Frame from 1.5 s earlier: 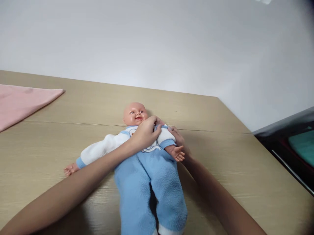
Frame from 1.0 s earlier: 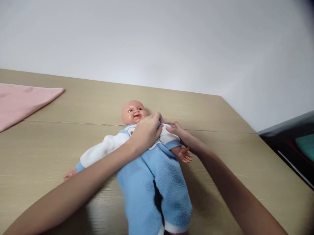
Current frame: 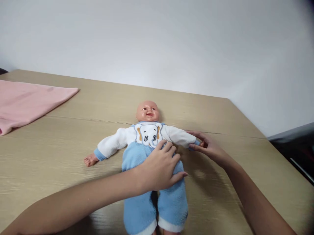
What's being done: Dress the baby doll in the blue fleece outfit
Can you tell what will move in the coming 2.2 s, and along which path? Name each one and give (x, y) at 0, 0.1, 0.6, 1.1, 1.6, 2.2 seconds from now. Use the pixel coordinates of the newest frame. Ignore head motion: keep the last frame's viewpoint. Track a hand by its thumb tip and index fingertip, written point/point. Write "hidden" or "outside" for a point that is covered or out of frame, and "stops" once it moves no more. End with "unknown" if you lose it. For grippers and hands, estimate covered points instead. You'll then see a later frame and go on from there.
baby doll in blue and white fleece outfit: (150, 155) (149, 155) (153, 157) (157, 153) (151, 154) (140, 146)
left hand: (190, 177)/(178, 163) (190, 172)/(181, 159) (178, 147)/(181, 127) (175, 129)/(170, 118) (139, 115)/(141, 114) (128, 112)/(139, 112)
right hand: (189, 145)/(186, 134) (192, 146)/(188, 137) (192, 138)/(196, 132) (184, 143)/(190, 132) (167, 150)/(167, 150) (152, 140)/(156, 133)

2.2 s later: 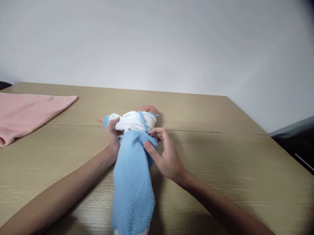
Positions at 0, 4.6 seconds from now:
baby doll in blue and white fleece outfit: (135, 149) (124, 149)
left hand: (122, 116)/(134, 115) (118, 110)/(131, 111)
right hand: (145, 142)/(151, 135) (154, 146)/(157, 145)

